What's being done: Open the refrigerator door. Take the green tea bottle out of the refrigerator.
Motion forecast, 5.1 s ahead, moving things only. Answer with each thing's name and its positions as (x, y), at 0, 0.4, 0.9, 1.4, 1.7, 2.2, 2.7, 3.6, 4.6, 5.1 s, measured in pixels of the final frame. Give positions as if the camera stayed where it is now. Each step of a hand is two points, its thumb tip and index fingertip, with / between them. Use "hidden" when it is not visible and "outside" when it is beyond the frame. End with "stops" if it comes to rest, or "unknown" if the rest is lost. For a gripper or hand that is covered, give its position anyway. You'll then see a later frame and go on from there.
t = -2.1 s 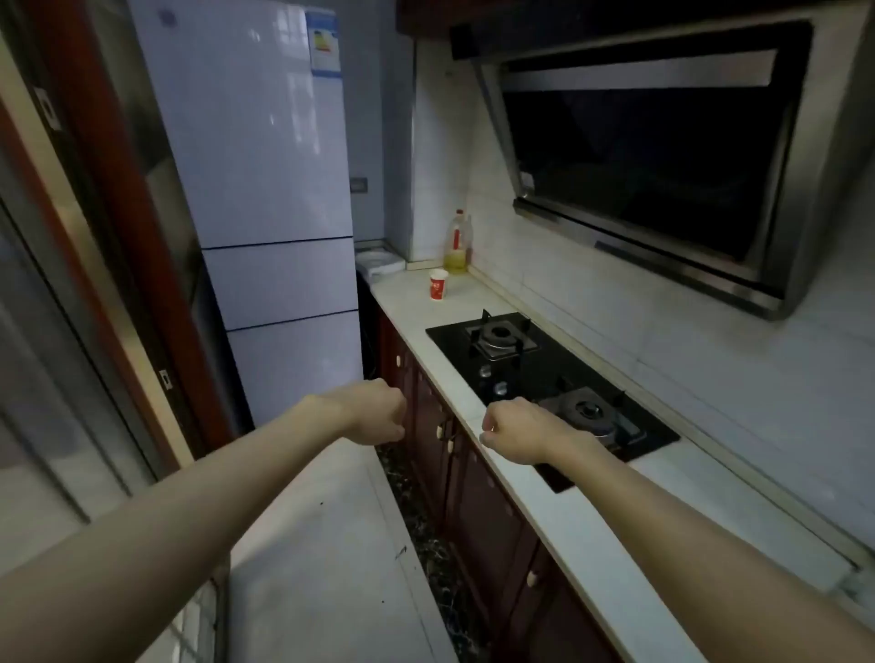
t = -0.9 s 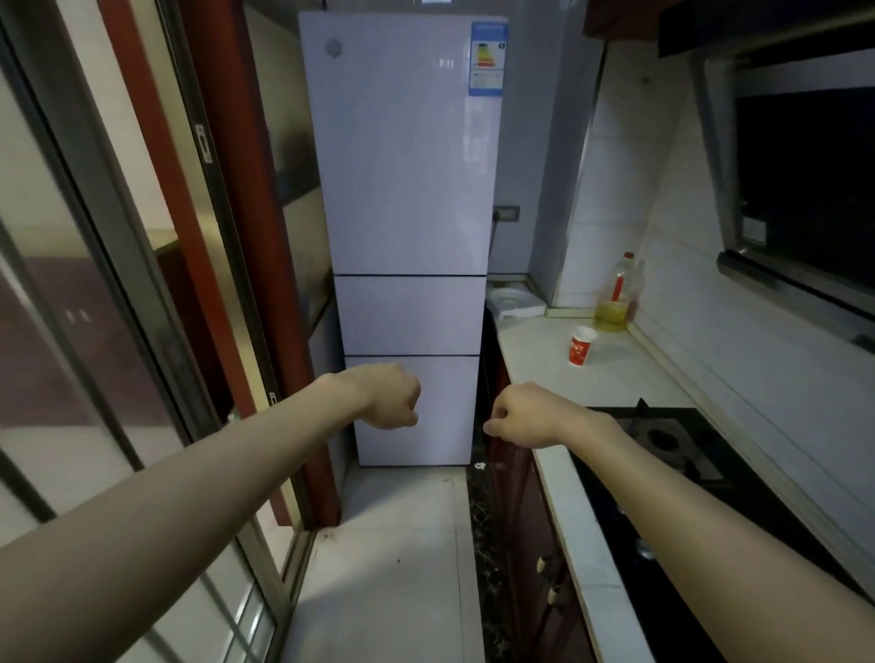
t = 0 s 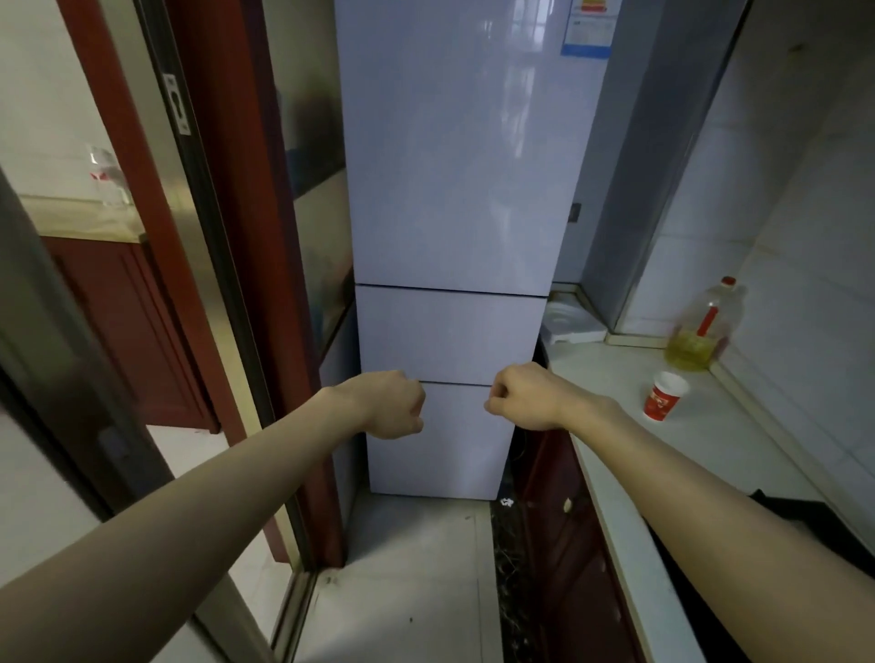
white upper refrigerator door: (465, 144) (465, 144) (465, 144) (465, 144) (465, 144) (465, 144) (422, 152) (434, 192) (514, 195) (584, 191)
left hand: (419, 417)/(399, 419) (402, 362)/(384, 369) (409, 312)/(395, 317) (376, 290)/(365, 298) (366, 278)/(357, 287) (361, 256)/(347, 255) (363, 250)/(355, 244) (354, 277)/(356, 279) (450, 343)/(455, 341) (472, 329)/(476, 319)
right hand: (488, 401)/(508, 406) (467, 358)/(481, 365) (471, 305)/(484, 300) (414, 281)/(427, 279) (383, 260)/(389, 263) (343, 215)/(345, 214) (354, 224)/(360, 218) (348, 259)/(354, 258) (443, 296)/(452, 304) (476, 299)/(477, 293)

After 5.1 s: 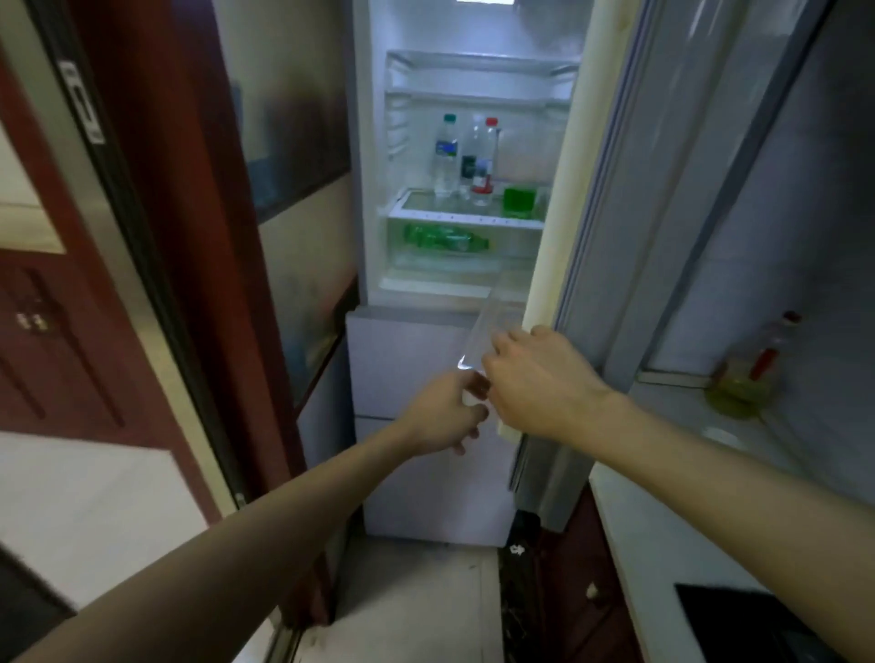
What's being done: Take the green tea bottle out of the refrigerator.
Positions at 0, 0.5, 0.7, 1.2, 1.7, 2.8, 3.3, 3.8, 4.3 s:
white upper refrigerator door: (629, 212) (694, 241) (695, 241) (723, 230) stops
large green tea bottle: (520, 195) (520, 195) (520, 195) (520, 195) (520, 195) (520, 195) (520, 195) (528, 169) (500, 175)
green bottle cap: hidden (533, 129) (533, 129) (533, 129) (533, 129) (533, 129) (533, 129) (534, 129) (504, 122)
left hand: (478, 408)/(485, 390) (506, 417)/(521, 377) (517, 416)/(539, 378) (500, 347)/(511, 330) (482, 285)/(481, 291) (508, 194)/(504, 183) (548, 182)/(509, 169) (543, 183)/(512, 173) (516, 180)/(489, 168)
right hand: (484, 376)/(487, 363) (525, 393)/(537, 392) (547, 385)/(564, 395) (532, 321)/(541, 328) (524, 281)/(525, 284) (520, 206)/(525, 208) (517, 215)/(521, 215) (523, 215)/(527, 216) (523, 218)/(525, 222)

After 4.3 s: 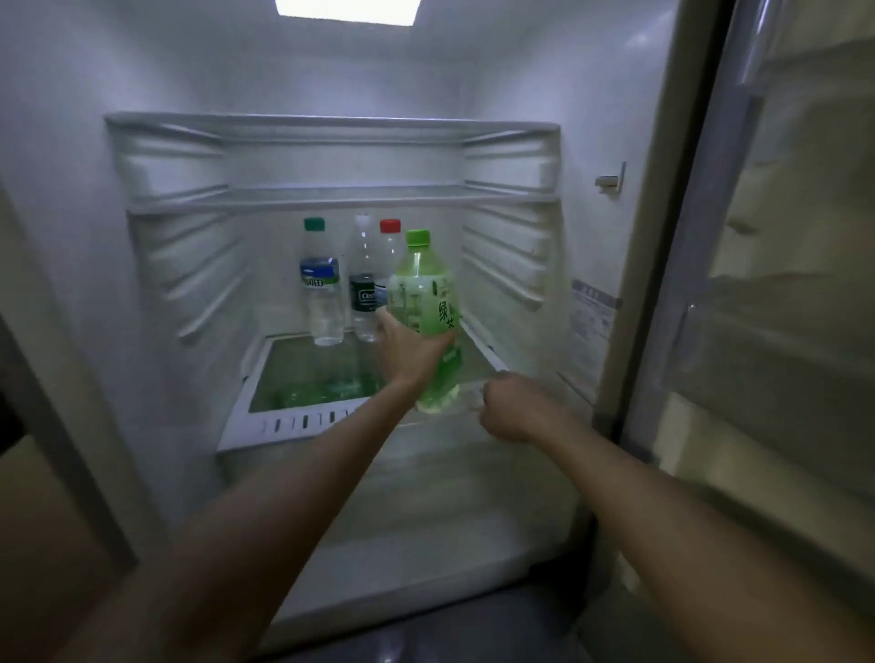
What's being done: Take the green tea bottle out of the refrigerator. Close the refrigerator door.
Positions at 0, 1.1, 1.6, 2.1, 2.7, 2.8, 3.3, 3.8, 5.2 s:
white upper refrigerator door: (772, 314) (772, 314) (772, 314) (772, 314) (772, 314) (772, 314) (772, 314) (725, 402) (448, 360)
large green tea bottle: (425, 324) (428, 512) outside outside hidden hidden hidden hidden hidden
green bottle cap: (418, 238) (433, 400) outside hidden hidden hidden hidden hidden hidden
left hand: (458, 332)/(404, 314) (466, 551)/(391, 484) outside outside unknown
right hand: (492, 405)/(492, 403) (522, 579)/(542, 591) outside outside unknown

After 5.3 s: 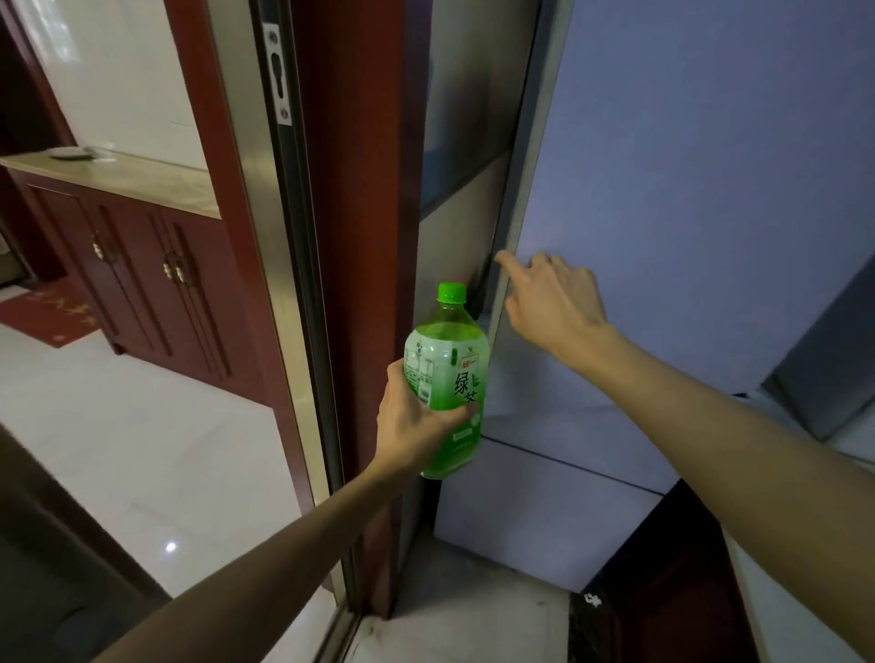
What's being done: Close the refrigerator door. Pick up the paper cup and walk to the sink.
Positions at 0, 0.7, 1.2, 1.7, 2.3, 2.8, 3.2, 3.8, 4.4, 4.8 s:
white upper refrigerator door: (677, 191) (633, 205) (636, 199) (653, 221) stops
large green tea bottle: (447, 384) (481, 330) (498, 310) (514, 320) (628, 369) (835, 478) outside outside outside outside
green bottle cap: (453, 293) (484, 259) (504, 247) (523, 259) (661, 306) outside outside outside outside outside
left hand: (479, 412)/(424, 365) (505, 346)/(460, 323) (515, 333)/(495, 305) (542, 335)/(505, 321) (647, 398)/(612, 356) (866, 523)/(815, 451) outside outside outside/(869, 497) outside
right hand: (517, 286)/(506, 247) (529, 261)/(522, 255) (545, 260)/(536, 253) (558, 271)/(554, 265) (687, 376)/(679, 366) outside outside outside outside outside

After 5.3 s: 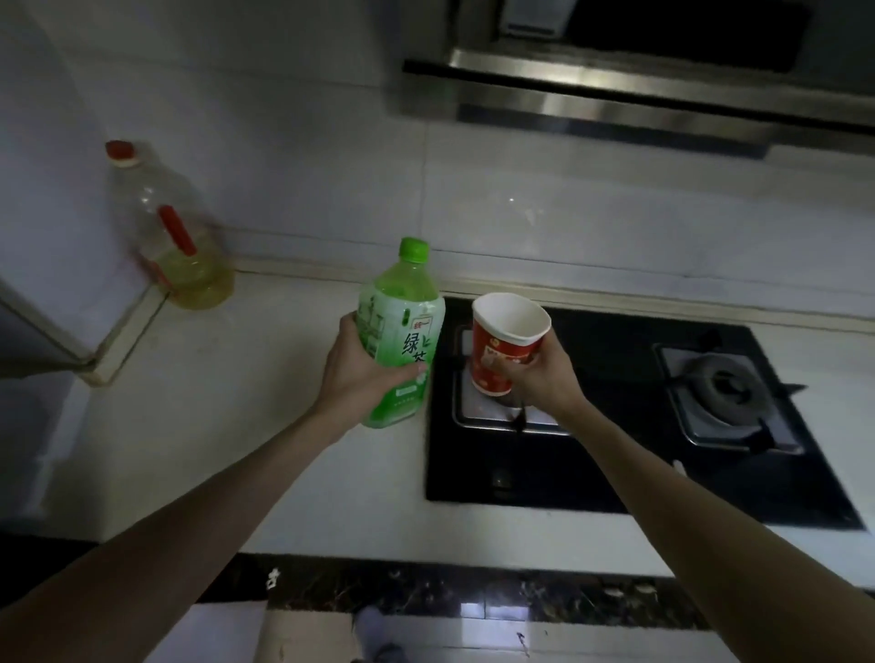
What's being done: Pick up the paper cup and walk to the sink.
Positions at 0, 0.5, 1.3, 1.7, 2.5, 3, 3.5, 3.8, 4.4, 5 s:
large green tea bottle: (402, 335) (703, 432) outside outside outside outside outside outside outside outside
red paper cup: (506, 343) (837, 517) outside outside outside outside outside outside outside outside
green bottle cap: (414, 249) (773, 343) outside outside outside outside outside outside outside outside
left hand: (427, 370)/(375, 321) (727, 487)/(670, 403) outside outside outside outside outside outside outside outside
right hand: (486, 361)/(519, 318) (790, 515)/(835, 470) outside outside outside outside outside outside outside outside

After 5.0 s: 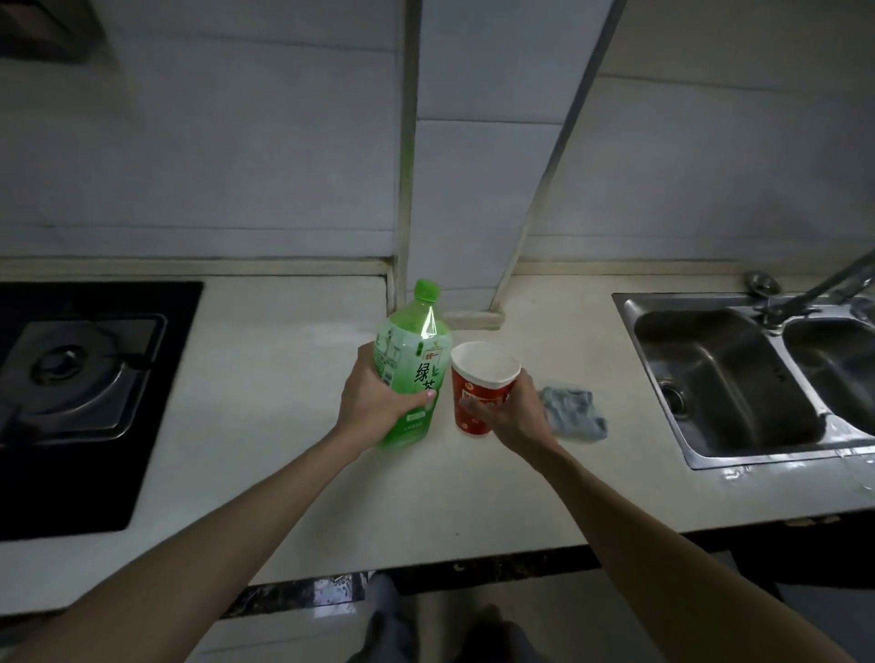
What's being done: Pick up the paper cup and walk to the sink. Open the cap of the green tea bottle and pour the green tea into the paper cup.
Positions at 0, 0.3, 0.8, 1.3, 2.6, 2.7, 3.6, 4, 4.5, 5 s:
large green tea bottle: (413, 366) (388, 352) (389, 353) (391, 352) (390, 343) (397, 350) (396, 347) (401, 346) (403, 347) (405, 353)
red paper cup: (483, 387) (462, 360) (462, 383) stops
green bottle cap: (427, 290) (392, 274) (386, 270) (391, 269) hidden hidden (464, 276) (464, 283) (469, 281) (474, 292)
left hand: (437, 397)/(393, 352) (419, 377)/(365, 342) (424, 378)/(363, 345) (424, 378)/(364, 340) (407, 386)/(382, 306) (407, 393)/(395, 320) (410, 389)/(385, 311) (415, 386)/(389, 309) (419, 386)/(393, 311) (419, 392)/(396, 317)
right hand: (458, 403)/(497, 369) (438, 387)/(462, 353) (438, 413)/(458, 375) (508, 363)/(510, 334) (446, 243)/(484, 281) (446, 237)/(487, 276) (457, 286)/(452, 271) (456, 261)/(463, 277) (467, 259)/(463, 268) (475, 280)/(471, 278)

